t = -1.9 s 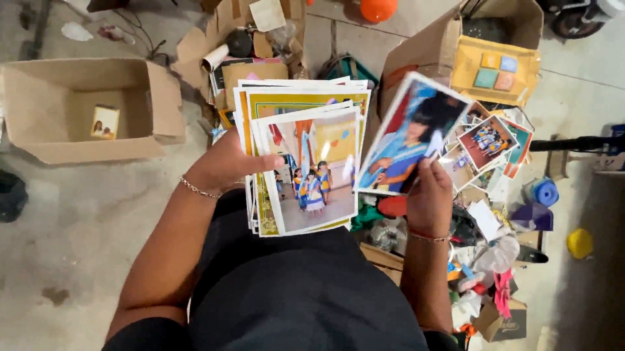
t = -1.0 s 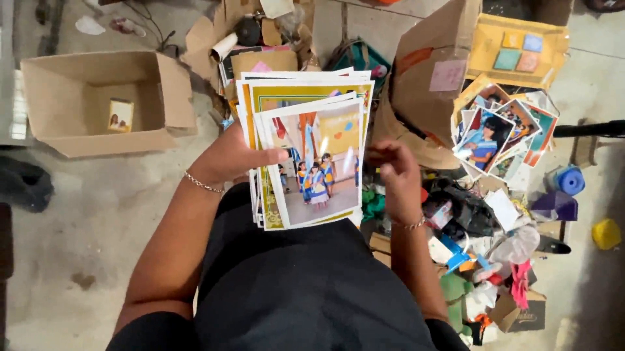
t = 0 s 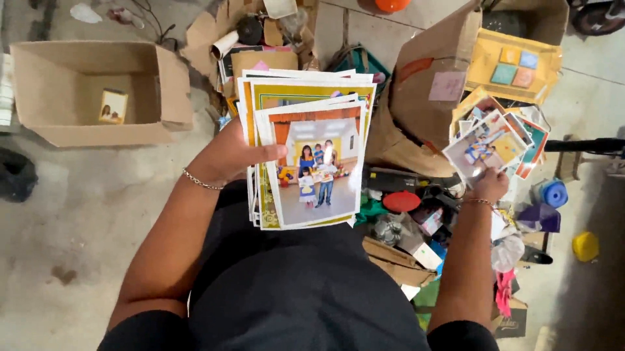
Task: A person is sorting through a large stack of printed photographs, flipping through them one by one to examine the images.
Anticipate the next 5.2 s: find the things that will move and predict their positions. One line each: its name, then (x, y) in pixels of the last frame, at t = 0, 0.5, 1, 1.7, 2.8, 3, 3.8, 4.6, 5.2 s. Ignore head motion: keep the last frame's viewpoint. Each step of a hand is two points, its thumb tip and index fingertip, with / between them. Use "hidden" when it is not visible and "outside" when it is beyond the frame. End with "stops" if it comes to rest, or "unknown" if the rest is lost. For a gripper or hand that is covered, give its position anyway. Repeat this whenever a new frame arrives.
stack of printed photographs: (306, 148) (306, 145) (314, 160) (311, 156) (310, 148) (313, 143) (340, 150) (318, 157) (323, 151)
family photo with orange curtains: (315, 165) (319, 161) (323, 180) (368, 166) (510, 149) (510, 155) (499, 145) hidden hidden
photo of woman and girl in white dress: hidden hidden hidden (297, 184) (316, 188) (320, 181) (363, 177) (486, 151) (485, 139)
photo of child in dark jacket and blue scarf: hidden hidden hidden hidden hidden hidden (307, 149) (322, 177) (326, 170)
left hand: (289, 154)/(296, 115) (292, 154)/(299, 112) (307, 166)/(309, 125) (289, 178)/(296, 135) (281, 176)/(284, 130) (283, 172)/(284, 126) (305, 173)/(311, 126) (288, 176)/(287, 138) (283, 174)/(284, 138)
right hand: (492, 167)/(490, 171) (438, 154)/(439, 153) (344, 195)/(353, 175) (389, 192)/(389, 178) (510, 163)/(508, 173) (512, 164)/(514, 184) (376, 188)/(373, 194) (478, 177)/(491, 177) (364, 181)/(365, 168)

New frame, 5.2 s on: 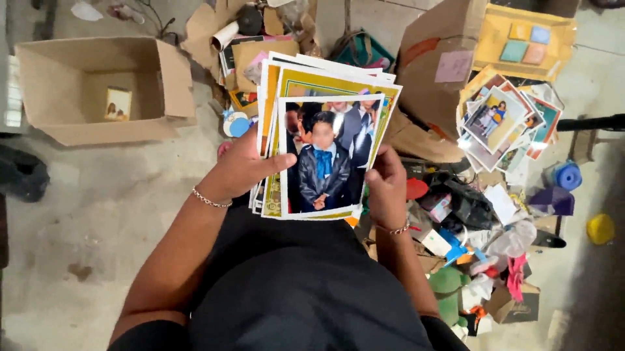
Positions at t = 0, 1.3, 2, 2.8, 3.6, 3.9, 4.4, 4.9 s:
stack of printed photographs: (324, 137) (321, 147) (326, 149) (331, 143) (336, 118) (332, 110) (335, 97) (342, 90)
photo of girl holding a flag: hidden (320, 163) (349, 169) (361, 156) (451, 143) (491, 125) (356, 126) (494, 114)
group photo in front of barred door: hidden hidden hidden hidden (354, 134) (352, 126) (359, 103) hidden
left hand: (285, 161)/(285, 125) (280, 155)/(282, 116) (297, 164)/(293, 119) (318, 164)/(309, 119) (316, 135)/(307, 96) (311, 127)/(299, 90) (320, 110)/(305, 73) (329, 103)/(316, 71)
right hand: (368, 166)/(369, 153) (382, 174)/(371, 152) (390, 178)/(384, 162) (394, 166)/(390, 157) (467, 159)/(468, 160) (506, 140)/(508, 140) (384, 130)/(385, 129) (505, 133)/(515, 133)

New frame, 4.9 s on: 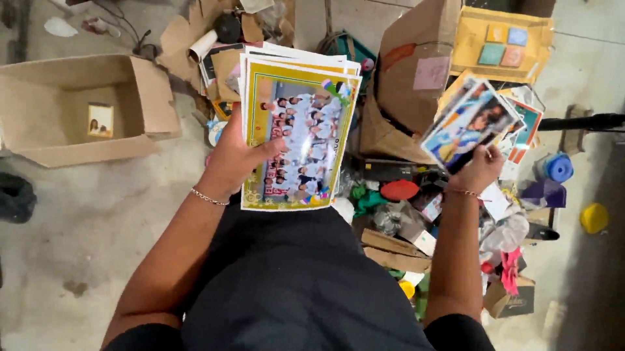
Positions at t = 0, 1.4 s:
stack of printed photographs: (297, 129) (271, 129)
photo of girl holding a flag: (468, 127) (426, 141)
left hand: (282, 145)/(269, 109) (210, 173)/(220, 140)
right hand: (479, 145)/(489, 145) (300, 186)/(300, 189)

